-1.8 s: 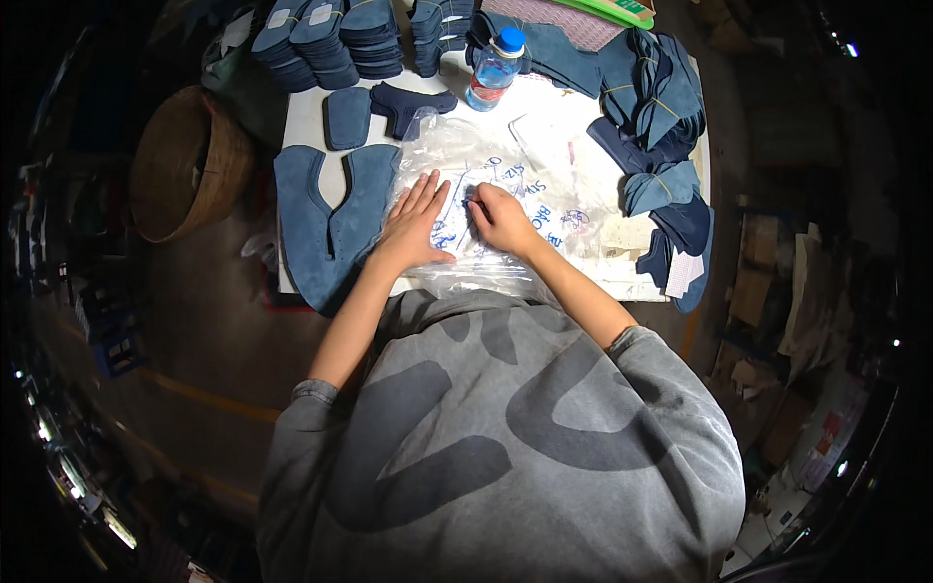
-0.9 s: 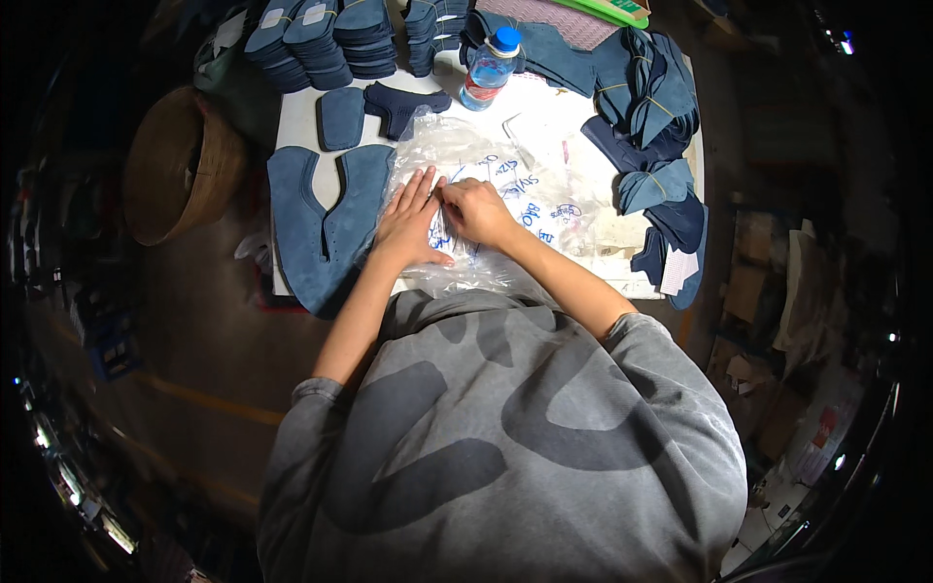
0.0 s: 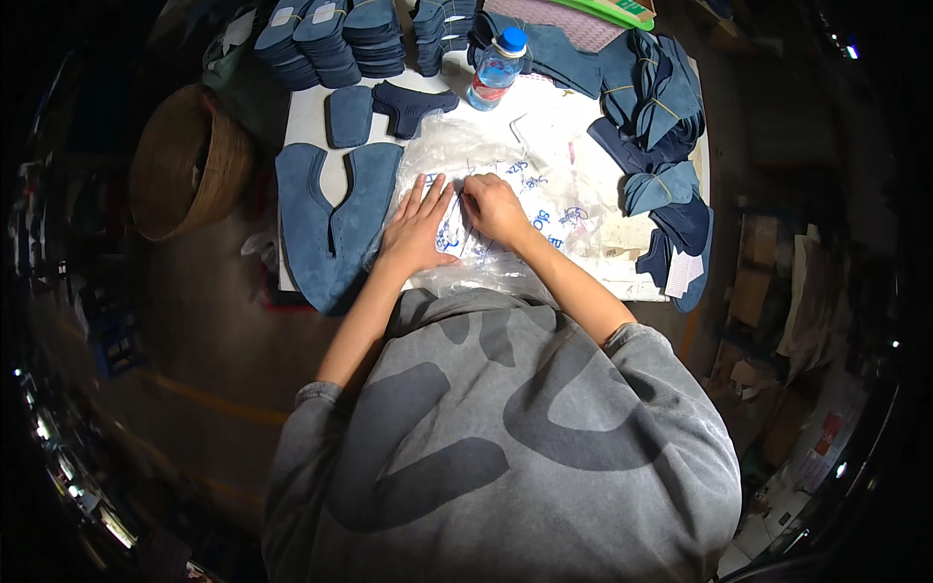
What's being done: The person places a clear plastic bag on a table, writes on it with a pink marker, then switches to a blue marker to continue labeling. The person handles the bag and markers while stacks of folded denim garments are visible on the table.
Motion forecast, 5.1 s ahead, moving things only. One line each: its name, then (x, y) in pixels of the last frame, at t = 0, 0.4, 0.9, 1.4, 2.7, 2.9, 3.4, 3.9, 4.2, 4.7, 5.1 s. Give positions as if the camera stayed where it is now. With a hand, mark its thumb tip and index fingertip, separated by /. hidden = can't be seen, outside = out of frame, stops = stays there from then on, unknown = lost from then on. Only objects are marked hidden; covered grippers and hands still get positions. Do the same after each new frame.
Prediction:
small blue ink-stained wad: (465, 189) (482, 180) (455, 225) (443, 239) (448, 234) (447, 244) (463, 197) (443, 232) (447, 223) (451, 224) (448, 242)
right hand: (464, 205)/(465, 199) (479, 187)/(487, 187) (460, 236)/(460, 232) (454, 249)/(456, 247) (463, 243)/(464, 241) (464, 248)/(464, 245) (467, 217)/(469, 216) (459, 241)/(457, 237) (458, 240)/(457, 237) (461, 242)/(462, 238) (465, 244)/(464, 243)

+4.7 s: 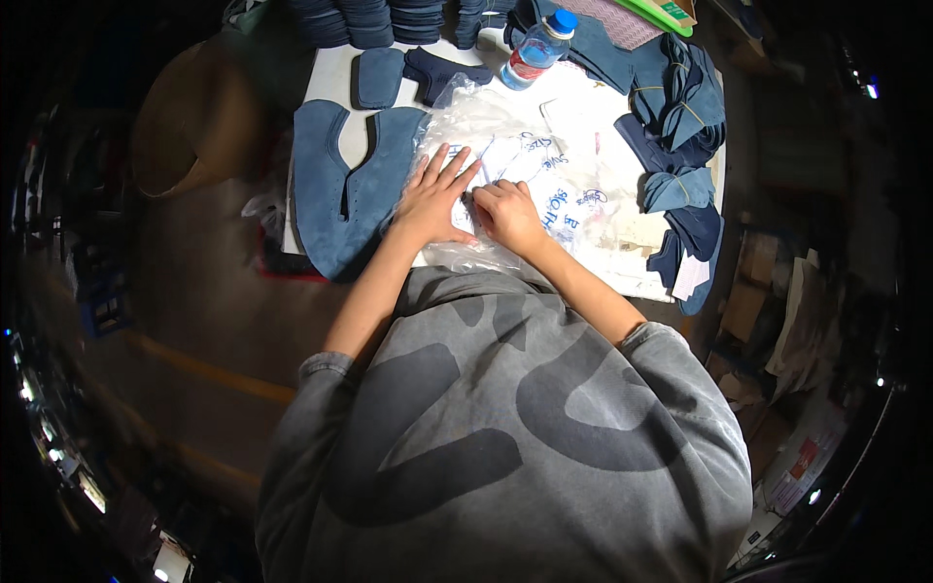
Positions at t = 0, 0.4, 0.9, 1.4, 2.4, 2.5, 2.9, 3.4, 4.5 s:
small blue ink-stained wad: (469, 200) (464, 218) (478, 164) (469, 169) (486, 170) (488, 170) (495, 171) (587, 152) hidden
right hand: (478, 220)/(479, 216) (481, 222)/(481, 220) (483, 183)/(485, 181) (484, 175)/(483, 173) (478, 164)/(481, 162) (475, 170)/(477, 167) (494, 179)/(500, 177) (593, 161)/(576, 153) (774, 74)/(724, 18)

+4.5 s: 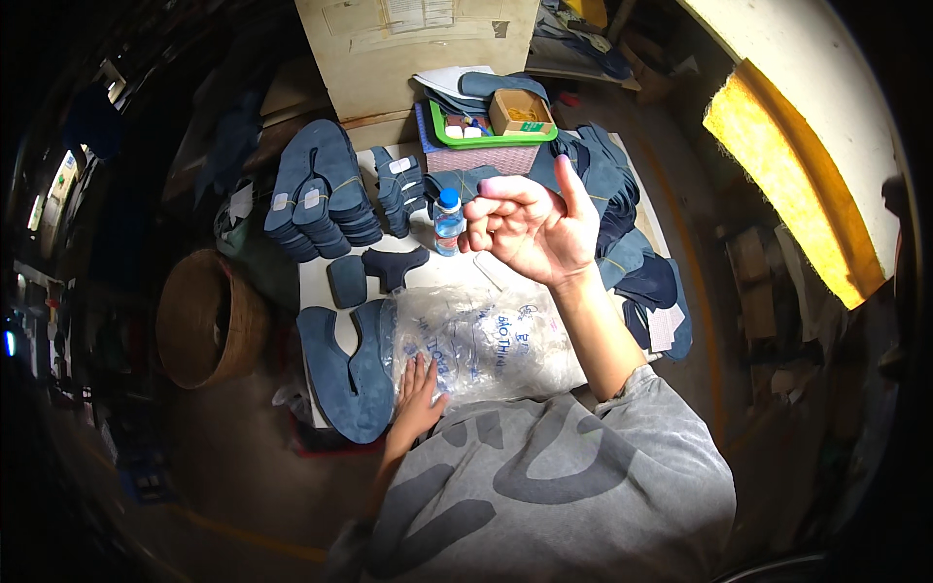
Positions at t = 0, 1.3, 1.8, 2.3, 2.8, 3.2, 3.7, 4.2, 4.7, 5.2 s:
clear plastic bag with blue writing: (478, 344) (478, 344) (478, 344) (478, 344) (478, 344) (460, 334) (432, 345) (324, 386) (370, 395) (308, 463)
clear plastic bag with blue writing: hidden hidden hidden hidden hidden hidden (517, 346) (462, 348) (458, 374) (381, 427)
plastic bottle with blue cap: (449, 223) (449, 223) (447, 223) (450, 219) (392, 103) (404, 131) stops
small stack of white cards: (497, 268) (497, 268) (497, 268) (497, 268) (497, 268) (497, 268) (497, 268) (497, 268) (493, 276) (555, 268)
right hand: (571, 157)/(485, 177) (472, 192)/(468, 181) (449, 205)/(458, 199) (455, 198)/(455, 184) (392, 72)/(414, 41) (399, 116)/(408, 83) (492, 260)/(490, 241) (469, 350)/(470, 348) (478, 294)/(508, 271) (536, 295)/(563, 277)

